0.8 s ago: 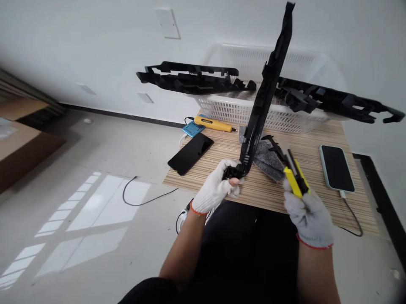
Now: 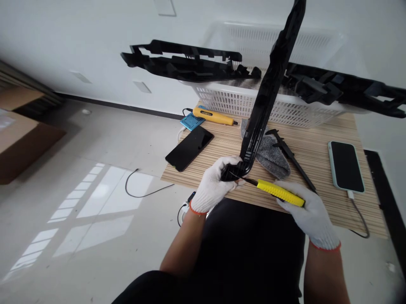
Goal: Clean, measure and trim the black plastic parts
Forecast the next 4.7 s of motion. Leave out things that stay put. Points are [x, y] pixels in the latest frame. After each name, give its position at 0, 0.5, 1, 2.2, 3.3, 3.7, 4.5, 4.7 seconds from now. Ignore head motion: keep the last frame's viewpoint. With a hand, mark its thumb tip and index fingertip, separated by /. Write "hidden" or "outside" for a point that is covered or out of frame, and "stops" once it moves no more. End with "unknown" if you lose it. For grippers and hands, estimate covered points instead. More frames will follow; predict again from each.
yellow and black utility knife: [275, 191] [277, 192] [279, 182] [282, 188] [273, 191] [271, 191] [275, 184] [270, 186]
right hand: [275, 198]/[272, 183] [276, 199]/[274, 184] [281, 196]/[275, 185] [284, 198]/[280, 185] unknown

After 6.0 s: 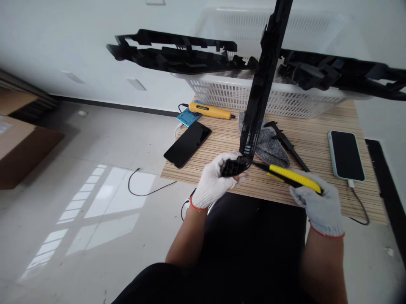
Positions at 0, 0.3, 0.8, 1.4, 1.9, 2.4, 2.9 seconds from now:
yellow and black utility knife: [287, 176] [286, 175] [276, 184] [282, 181] [280, 177] [283, 175] [276, 184]
right hand: [294, 186]/[292, 175] [287, 188]/[285, 175] [283, 189]/[280, 174] [288, 188]/[284, 174] [289, 187]/[284, 174] [286, 188]/[281, 176] [285, 186]/[282, 174]

